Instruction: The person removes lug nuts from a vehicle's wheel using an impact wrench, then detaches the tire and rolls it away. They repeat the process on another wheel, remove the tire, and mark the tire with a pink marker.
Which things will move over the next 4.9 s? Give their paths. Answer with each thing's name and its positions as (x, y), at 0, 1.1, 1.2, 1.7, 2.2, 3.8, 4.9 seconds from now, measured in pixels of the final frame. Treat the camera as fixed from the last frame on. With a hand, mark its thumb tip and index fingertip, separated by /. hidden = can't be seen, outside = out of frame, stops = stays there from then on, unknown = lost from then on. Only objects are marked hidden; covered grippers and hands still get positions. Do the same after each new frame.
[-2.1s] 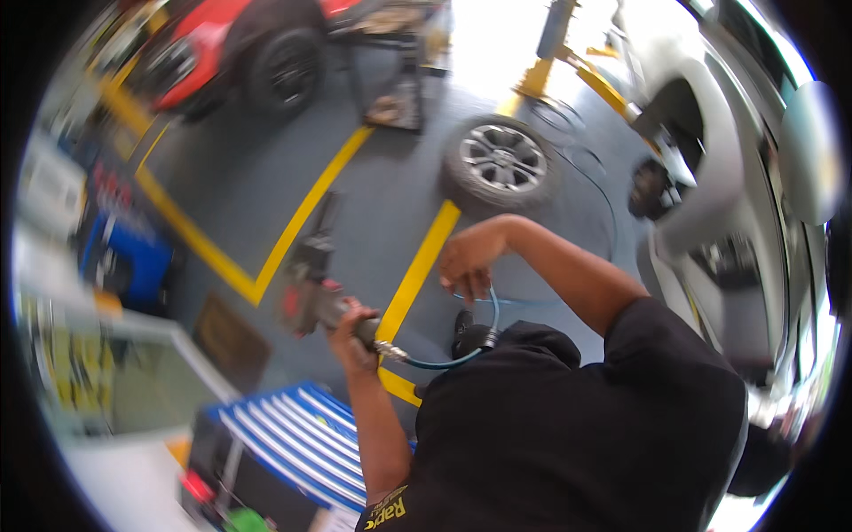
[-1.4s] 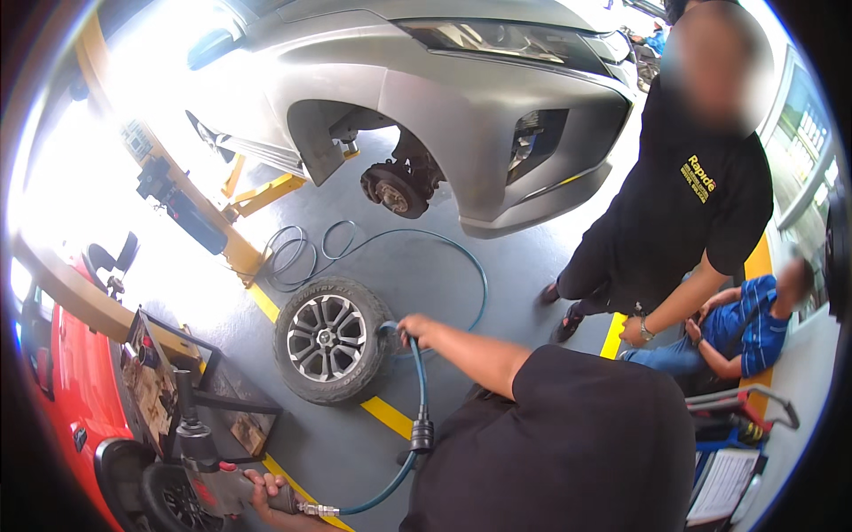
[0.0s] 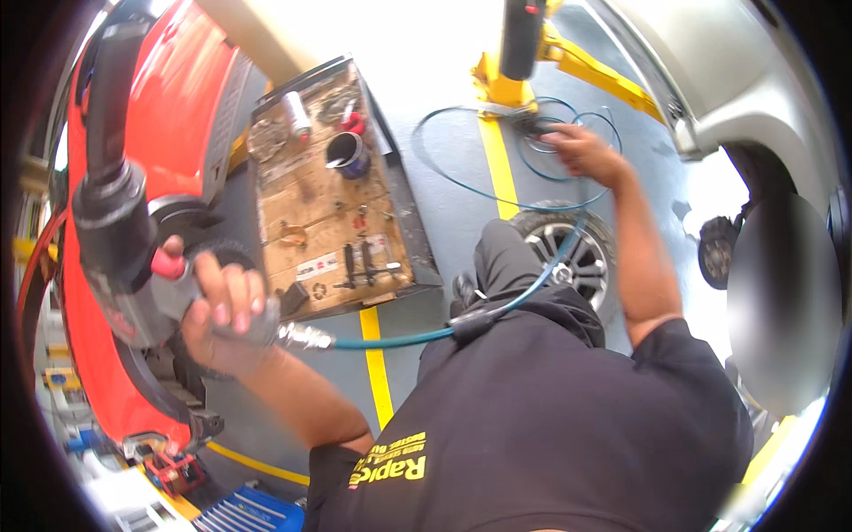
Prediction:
gray and red pneumatic impact wrench: (133, 273) outside outside outside outside outside outside
blue air hose: (513, 303) (447, 111) (424, 99) (384, 16) outside outside outside
left hand: (191, 310)/(170, 231) outside outside outside outside outside outside
right hand: (548, 138)/(542, 142) (528, 79)/(536, 93) (504, 69)/(521, 84) outside outside outside outside

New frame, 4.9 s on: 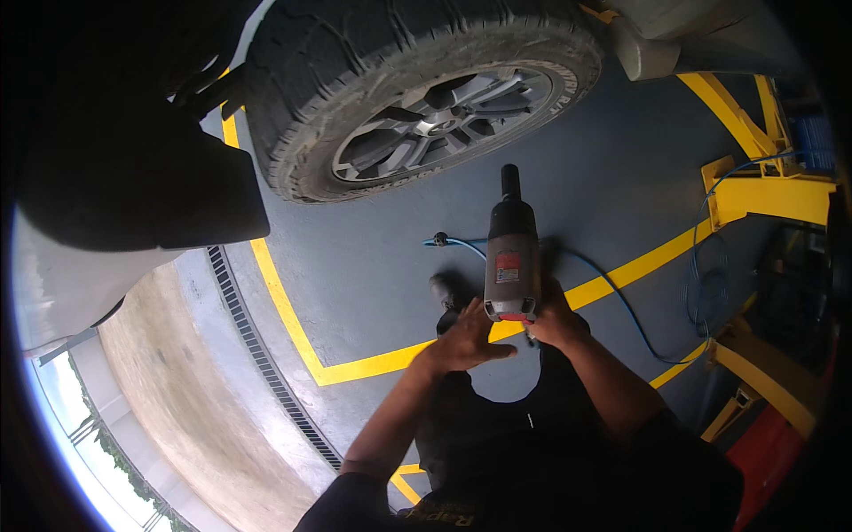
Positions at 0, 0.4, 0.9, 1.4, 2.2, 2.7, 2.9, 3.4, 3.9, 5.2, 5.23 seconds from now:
gray and red pneumatic impact wrench: (511, 259) (494, 193) (492, 161) (490, 163) (525, 187) (498, 156) (492, 164) (491, 156) (494, 160) (534, 211) (545, 217)
left hand: (501, 343)/(508, 306) (461, 128)/(483, 133) (455, 114)/(467, 114) (470, 107)/(468, 118) (466, 134)/(476, 130) (479, 111)/(484, 122) (473, 120)/(477, 127) (479, 111)/(485, 117) (490, 116)/(490, 123) (495, 148)/(496, 142) (496, 147)/(497, 142)
right hand: (503, 302)/(510, 267) (504, 207)/(502, 171) (478, 174)/(479, 170) (474, 175)/(474, 174) (510, 212)/(510, 206) (484, 177)/(486, 168) (479, 176)/(480, 169) (478, 171)/(479, 166) (476, 177)/(478, 167) (527, 228)/(528, 218) (534, 231)/(535, 221)

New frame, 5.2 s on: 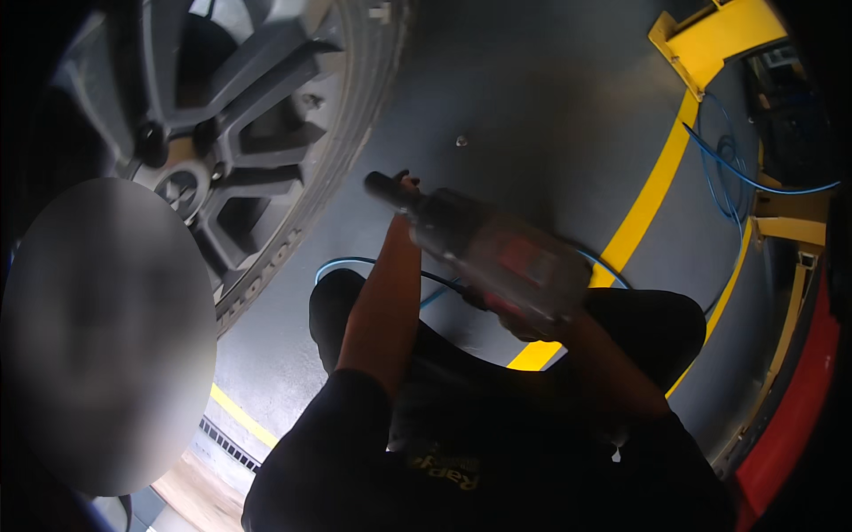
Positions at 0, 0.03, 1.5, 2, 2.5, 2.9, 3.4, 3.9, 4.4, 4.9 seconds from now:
gray and red pneumatic impact wrench: (495, 253) (522, 252) (343, 259) (314, 242) (319, 254) (330, 265) (402, 260) (350, 277) (303, 295) (303, 283)
chrome lug nuts: (216, 173) (216, 173) (216, 173) (216, 173) (216, 173) (216, 173) (332, 176) (337, 146) hidden hidden
left hand: (401, 161)/(400, 152) (404, 158)/(403, 150) (238, 189)/(276, 188) (229, 171)/(254, 177) (241, 186)/(260, 192) (233, 192)/(261, 188) (220, 198)/(259, 165) (251, 215)/(268, 196) (205, 250)/(240, 229) (204, 251)/(237, 222)
right hand: (496, 296)/(490, 270) (512, 293)/(506, 269) (373, 276)/(370, 245) (324, 272)/(314, 238) (328, 279)/(324, 250) (336, 287)/(336, 252) (401, 307)/(403, 267) (359, 320)/(353, 286) (326, 274)/(313, 276) (315, 296)/(313, 271)

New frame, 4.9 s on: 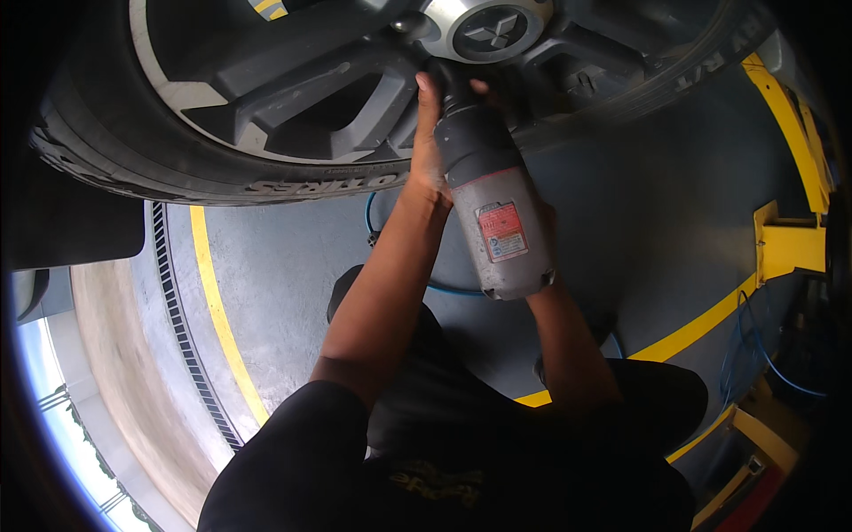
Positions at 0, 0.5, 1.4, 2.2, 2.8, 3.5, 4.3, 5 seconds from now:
gray and red pneumatic impact wrench: (490, 197) (493, 195) (483, 211) (510, 207) (435, 150) (437, 133) (497, 207) (485, 212)
left hand: (401, 81)/(476, 88) (408, 79)/(482, 85) (393, 77)/(474, 72) (406, 335)/(375, 306) (376, 114)/(413, 123) (398, 59)/(463, 78) (427, 124)/(489, 135) (411, 66)/(470, 76)
right hand: (480, 218)/(492, 194) (466, 219)/(478, 209) (484, 235)/(490, 214) (489, 243)/(512, 207) (468, 192)/(487, 151) (635, 426)/(634, 405) (506, 281)/(542, 214) (476, 246)/(496, 207)

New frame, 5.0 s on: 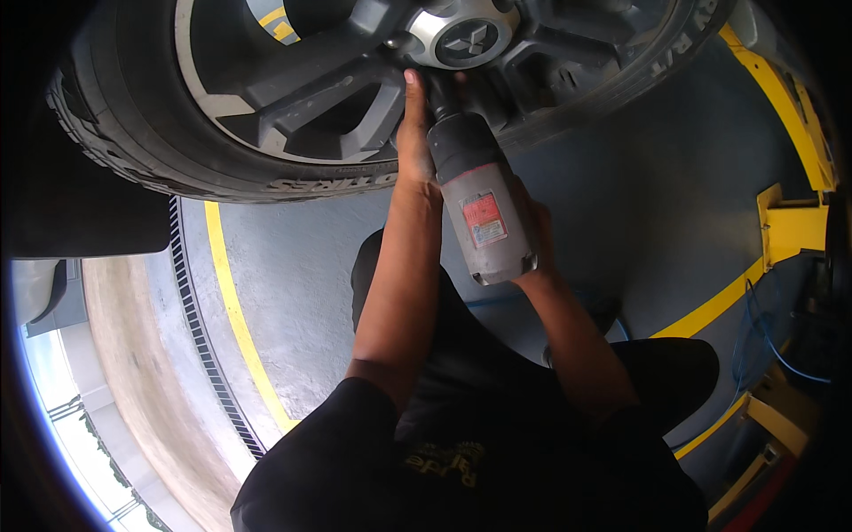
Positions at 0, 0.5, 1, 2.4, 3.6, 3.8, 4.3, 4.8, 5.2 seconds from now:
gray and red pneumatic impact wrench: (475, 193) (496, 225) (521, 235) (463, 173) (453, 190) (462, 189) (495, 217) (580, 204) (538, 149)
chrome lug nuts: hidden hidden (443, 144) hidden hidden hidden hidden (438, 110) hidden
left hand: (406, 75)/(457, 80) (422, 70)/(466, 76) (423, 99)/(466, 89) (367, 65)/(433, 76) (360, 76)/(437, 68) (366, 74)/(443, 67) (368, 67)/(430, 64) (399, 64)/(436, 59) (425, 25)/(508, 37)
right hand: (470, 223)/(485, 189) (521, 228)/(507, 225) (546, 273)/(524, 251) (437, 218)/(456, 175) (438, 232)/(454, 188) (442, 233)/(460, 189) (473, 253)/(486, 211) (564, 244)/(554, 226) (495, 205)/(509, 168)

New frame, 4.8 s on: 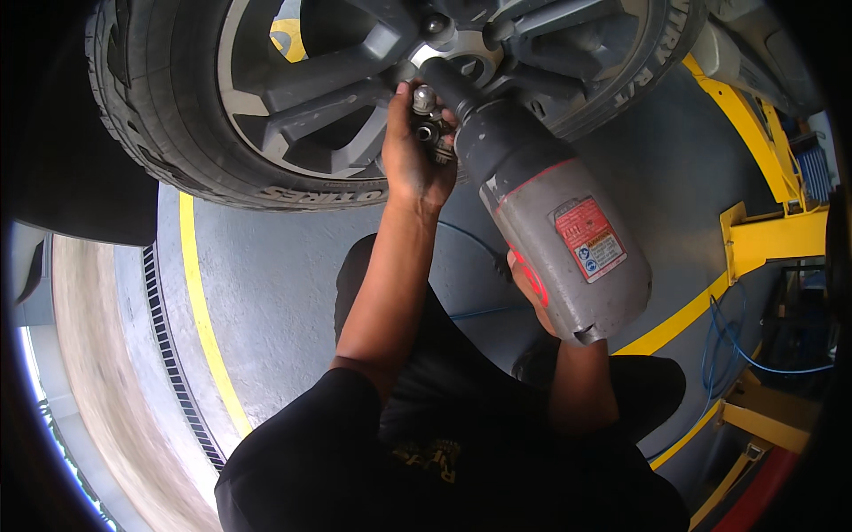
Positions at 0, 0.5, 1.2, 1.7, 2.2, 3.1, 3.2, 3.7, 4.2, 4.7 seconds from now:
gray and red pneumatic impact wrench: (550, 213) (515, 163) (481, 162) (505, 196) (644, 274) (729, 274) (726, 285) (700, 405) (738, 437) (687, 500)
blue air hose: (479, 313) (479, 313) (479, 313) (479, 313) (479, 313) (479, 313) (479, 313) (645, 418) (706, 440) (703, 486)
chrome lug nuts: (430, 128) hidden hidden (493, 66) (460, 84) (780, 117) (776, 101) (767, 75) (759, 53) (759, 53)
left hand: (399, 85)/(431, 84) (427, 53)/(495, 68) (403, 45)/(474, 60) (416, 39)/(485, 44) (409, 47)/(470, 41) (777, 130)/(765, 109) (773, 114)/(764, 91) (752, 67)/(746, 51) (768, 80)/(767, 74) (231, 496)/(226, 501)
right hand: (536, 249)/(527, 230) (476, 214)/(489, 180) (452, 204)/(454, 183) (473, 246)/(493, 202) (613, 317)/(634, 285) (722, 300)/(727, 285) (722, 308)/(724, 293) (699, 427)/(703, 413) (740, 460)/(737, 446) (675, 525)/(675, 518)

